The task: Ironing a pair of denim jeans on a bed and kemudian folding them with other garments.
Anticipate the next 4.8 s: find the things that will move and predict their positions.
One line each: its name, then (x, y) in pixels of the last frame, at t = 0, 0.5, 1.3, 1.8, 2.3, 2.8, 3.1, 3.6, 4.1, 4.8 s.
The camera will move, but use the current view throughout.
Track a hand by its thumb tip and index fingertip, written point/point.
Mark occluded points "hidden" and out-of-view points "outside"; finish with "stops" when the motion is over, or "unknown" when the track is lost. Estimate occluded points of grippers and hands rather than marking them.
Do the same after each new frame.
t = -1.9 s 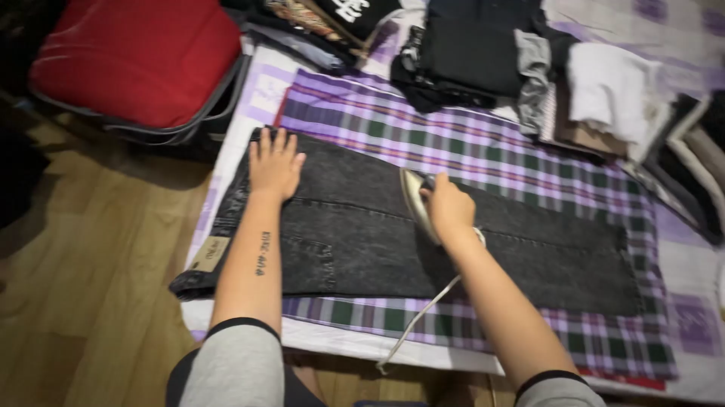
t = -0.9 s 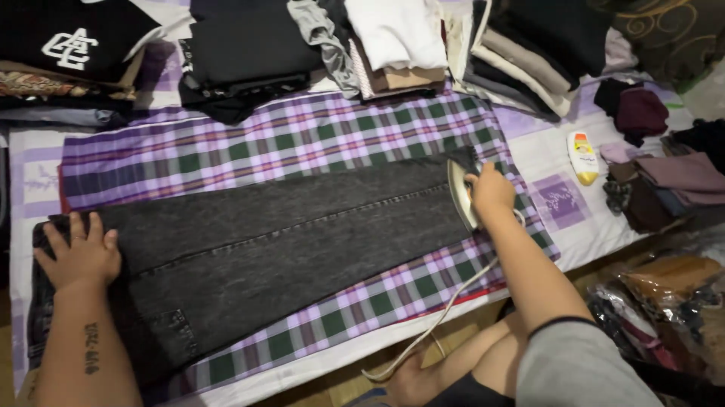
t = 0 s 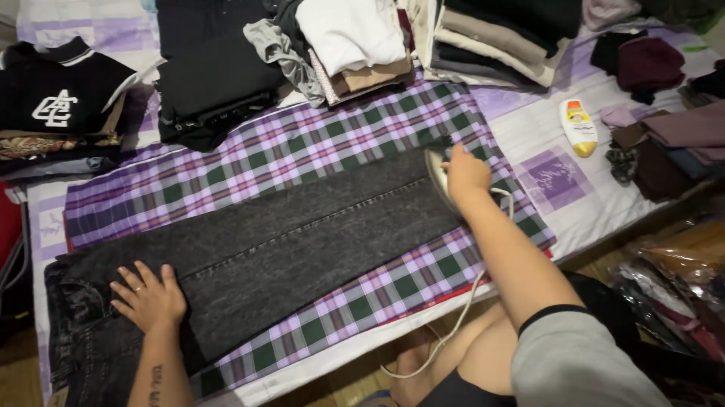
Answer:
corded clothes iron: (444, 181) (540, 156) (535, 156) (430, 208) (345, 259) (420, 204) (366, 244) (401, 222) (347, 241) (222, 306)
dark gray denim jeans: (249, 262) (249, 262) (260, 255) (242, 255) (257, 255) (265, 248) (275, 245) (272, 252) (277, 246) (287, 226)
left hand: (168, 266)/(136, 261) (385, 222)/(381, 216) (350, 178)/(346, 179) (16, 355)/(31, 322) (24, 391)/(33, 395) outside outside (276, 339)/(247, 327) (169, 262)/(165, 264) (187, 344)/(157, 335)
right hand: (442, 163)/(459, 157) (550, 142)/(575, 145) (543, 140)/(567, 142) (427, 206)/(437, 192) (341, 261)/(343, 246) (412, 200)/(423, 186) (362, 245)/(363, 233) (395, 224)/(403, 215) (345, 239)/(352, 226) (215, 308)/(213, 290)

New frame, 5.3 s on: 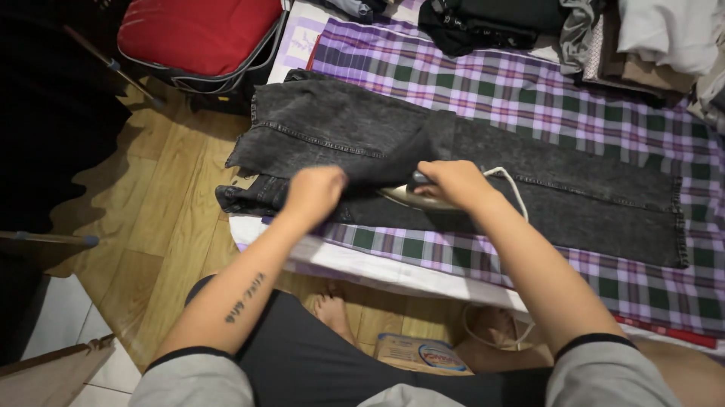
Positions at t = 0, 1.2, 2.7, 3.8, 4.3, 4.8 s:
corded clothes iron: (423, 192) (353, 196) (555, 210) (562, 224) (652, 233) (682, 253)
dark gray denim jeans: (436, 164) (433, 165) (418, 169) stops
left hand: (345, 183)/(341, 181) (334, 144)/(329, 141) (345, 222)/(334, 188) stops
right hand: (416, 191)/(428, 177) (346, 192)/(354, 181) (553, 212)/(565, 199) (562, 226)/(575, 217) (650, 223)/(670, 223) (682, 246)/(704, 242)

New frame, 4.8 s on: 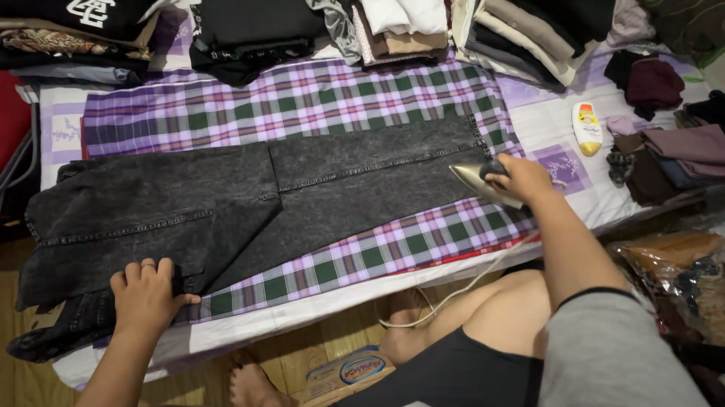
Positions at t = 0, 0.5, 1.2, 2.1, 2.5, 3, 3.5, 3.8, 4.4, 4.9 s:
corded clothes iron: (489, 182) (493, 182) (439, 151) (250, 182) (171, 176) (182, 173) (305, 156) (392, 153) (445, 159) (499, 162)
dark gray denim jeans: (255, 213) (254, 216) (261, 211) (267, 205) (250, 199) (252, 196) (237, 206) (237, 211) (241, 211) (266, 217)
left hand: (197, 302)/(165, 273) (215, 237)/(193, 228) (222, 179)/(209, 180) (234, 262)/(219, 271) (234, 262)/(220, 271) (234, 263)/(220, 270) (230, 266)/(216, 275) (228, 265)/(213, 273) (238, 253)/(222, 251) (321, 249)/(297, 218)
right hand: (486, 177)/(498, 167) (493, 175)/(504, 165) (435, 144)/(451, 139) (244, 181)/(254, 167) (163, 180)/(171, 166) (182, 163)/(180, 157) (301, 150)/(309, 140) (387, 141)/(404, 134) (442, 141)/(460, 138) (504, 145)/(520, 145)

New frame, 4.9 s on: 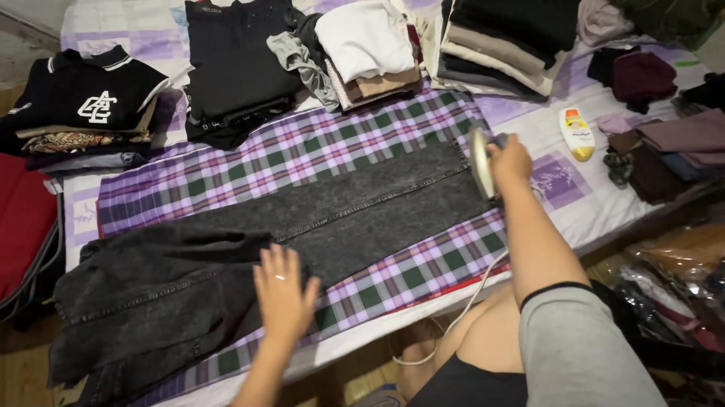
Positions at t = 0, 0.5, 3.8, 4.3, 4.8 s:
corded clothes iron: (485, 165) (516, 146) (537, 106) (496, 120) (494, 118)
left hand: (313, 277)/(286, 250) (349, 290)/(327, 261) unknown
right hand: (486, 148)/(503, 145) (521, 158)/(530, 153) (534, 114)/(549, 114) (493, 130)/(511, 124) (492, 127)/(521, 113)

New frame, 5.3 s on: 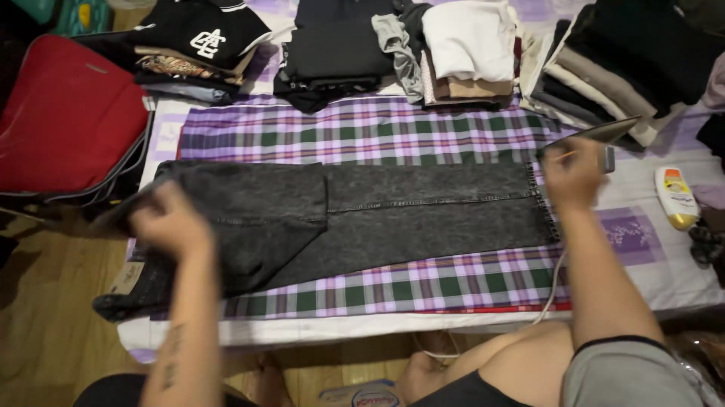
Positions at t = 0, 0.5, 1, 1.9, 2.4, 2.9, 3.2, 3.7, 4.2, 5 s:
dark gray denim jeans: (317, 224) (316, 223) (340, 224) (340, 217) (345, 220) (311, 202) (244, 202) (262, 211) (266, 213) (380, 226)
left hand: (162, 183)/(157, 189) (457, 296)/(453, 278) (217, 258)/(185, 255) (212, 232)/(200, 225) (389, 224)/(375, 192) (284, 200)/(291, 192) (132, 224)/(170, 211) (181, 218)/(181, 229) (193, 235)/(157, 222) (406, 315)/(378, 261)
right hand: (552, 151)/(568, 145) (532, 194)/(501, 194) (554, 182)/(576, 177) (543, 214)/(558, 222) (559, 210)/(569, 216) (435, 85)/(445, 79) (139, 209)/(149, 194) (348, 186)/(373, 184) (342, 196)/(354, 195) (464, 195)/(485, 177)

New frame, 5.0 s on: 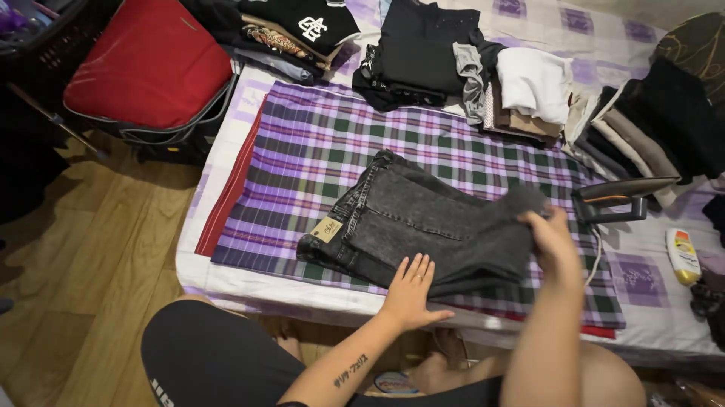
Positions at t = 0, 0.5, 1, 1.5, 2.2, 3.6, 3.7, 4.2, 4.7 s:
dark gray denim jeans: (425, 232) (387, 220) (393, 220) (391, 207) (394, 217) (457, 208) stops
left hand: (450, 314)/(429, 260) (421, 301)/(409, 292) (371, 225)/(357, 221) (351, 210)/(337, 193) (380, 223)/(363, 194) (357, 239)/(343, 214) stops
right hand: (519, 217)/(537, 205) (387, 190)/(394, 177) (419, 200)/(442, 186) (393, 218)/(416, 196) (419, 208)/(411, 208) (418, 254)/(422, 214) (417, 251)/(419, 211) (423, 248)/(417, 212) (426, 249)/(422, 214)

